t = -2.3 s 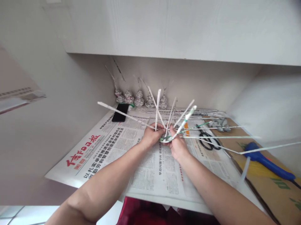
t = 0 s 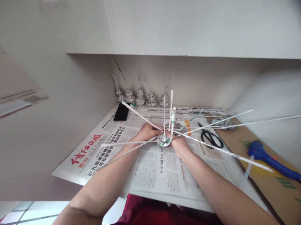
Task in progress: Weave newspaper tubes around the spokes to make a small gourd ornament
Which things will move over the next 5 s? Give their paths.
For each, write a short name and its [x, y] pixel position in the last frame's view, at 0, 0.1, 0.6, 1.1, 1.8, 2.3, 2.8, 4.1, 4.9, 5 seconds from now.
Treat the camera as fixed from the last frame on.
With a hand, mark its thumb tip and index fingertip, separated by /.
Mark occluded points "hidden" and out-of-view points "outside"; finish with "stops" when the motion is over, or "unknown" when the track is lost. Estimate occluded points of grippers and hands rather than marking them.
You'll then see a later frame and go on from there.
right hand: [164, 131]/[166, 129] [164, 132]/[165, 129] [164, 132]/[166, 133] [164, 135]/[167, 134] [164, 131]/[168, 132] [166, 129]/[169, 127] [170, 127]/[171, 127] [173, 131]/[170, 122] [169, 135]/[167, 131] [168, 135]/[165, 131]

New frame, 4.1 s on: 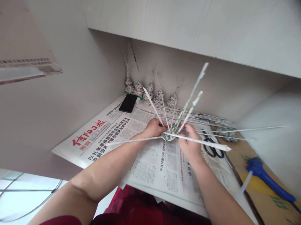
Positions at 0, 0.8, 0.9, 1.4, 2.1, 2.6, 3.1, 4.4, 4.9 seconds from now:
woven newspaper gourd with long spokes: [169, 135] [169, 138] [167, 138] [165, 139] [164, 139] [163, 140] [165, 142] stops
left hand: [167, 130]/[170, 127] [168, 132]/[170, 130] [168, 132]/[171, 130] [168, 132]/[168, 131] [168, 132]/[167, 130] [166, 133]/[165, 133] unknown
right hand: [180, 132]/[178, 123] [173, 135]/[171, 131] [173, 136]/[170, 131] [173, 137]/[169, 132] [173, 138]/[170, 136] [171, 138]/[170, 138] [173, 138]/[170, 137] stops

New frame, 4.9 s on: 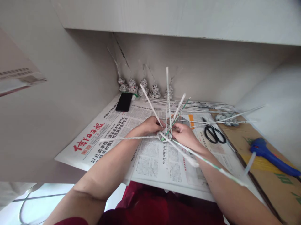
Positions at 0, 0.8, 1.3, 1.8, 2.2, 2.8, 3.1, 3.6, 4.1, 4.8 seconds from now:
woven newspaper gourd with long spokes: [165, 135] [165, 136] [165, 134] [165, 137] [166, 137] [164, 139] [163, 139] [163, 135] [163, 133] [165, 126]
left hand: [165, 130]/[168, 129] [165, 129]/[166, 128] [167, 130]/[172, 124] [174, 136]/[181, 128] [168, 138]/[177, 121] [169, 131]/[169, 129] [169, 134]/[168, 131] [165, 128]/[165, 127] [165, 127]/[163, 126] [169, 118]/[165, 116]
right hand: [173, 132]/[169, 130] [171, 130]/[170, 132] [172, 131]/[169, 130] [169, 132]/[169, 131] [170, 131]/[169, 131] [167, 133]/[166, 133] [171, 134]/[167, 134] [174, 124]/[173, 127] [173, 124]/[165, 136] [171, 125]/[171, 121]

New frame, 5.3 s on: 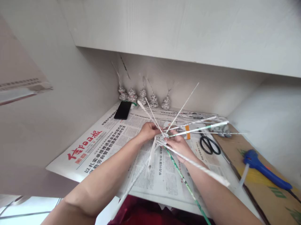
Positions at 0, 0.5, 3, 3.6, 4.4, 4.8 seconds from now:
woven newspaper gourd with long spokes: [162, 139] [164, 140] [174, 157] [165, 141] stops
left hand: [165, 132]/[163, 130] [167, 133]/[165, 129] [179, 151]/[181, 147] [169, 133]/[168, 131] [166, 133]/[167, 132] [169, 133]/[168, 132]
right hand: [163, 138]/[165, 131] [168, 133]/[169, 133] unknown

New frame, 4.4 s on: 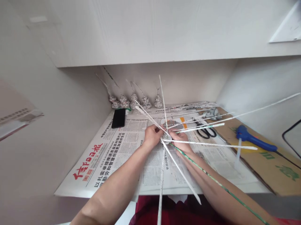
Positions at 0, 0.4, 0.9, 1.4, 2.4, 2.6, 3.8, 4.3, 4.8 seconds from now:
left hand: [164, 129]/[164, 129] [167, 129]/[165, 129] [167, 130]/[167, 130] [164, 131]/[165, 126] [167, 129]/[165, 128] [172, 134]/[166, 122] [162, 129]/[162, 127] [161, 130]/[161, 131] [161, 128]/[159, 129]

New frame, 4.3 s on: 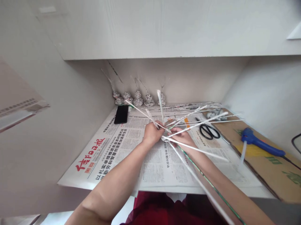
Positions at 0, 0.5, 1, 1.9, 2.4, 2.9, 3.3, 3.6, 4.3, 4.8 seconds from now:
woven newspaper gourd with long spokes: [166, 134] [166, 133] [162, 128] [170, 132] [168, 132] [168, 134] [167, 134] [168, 134] stops
left hand: [163, 128]/[163, 129] [164, 126]/[162, 127] [162, 122]/[159, 123] [167, 127]/[167, 127] [165, 126]/[166, 127] [166, 129]/[167, 127] [167, 127]/[164, 130] [167, 127]/[164, 130] [168, 128]/[167, 131] [166, 128]/[166, 128]
right hand: [167, 134]/[169, 133] [175, 124]/[170, 129] [170, 129]/[167, 127] [171, 128]/[174, 125] [172, 132]/[173, 126] [173, 131]/[174, 131] [173, 133]/[175, 132] [173, 130]/[175, 131] [172, 131]/[171, 131] [173, 131]/[172, 133]

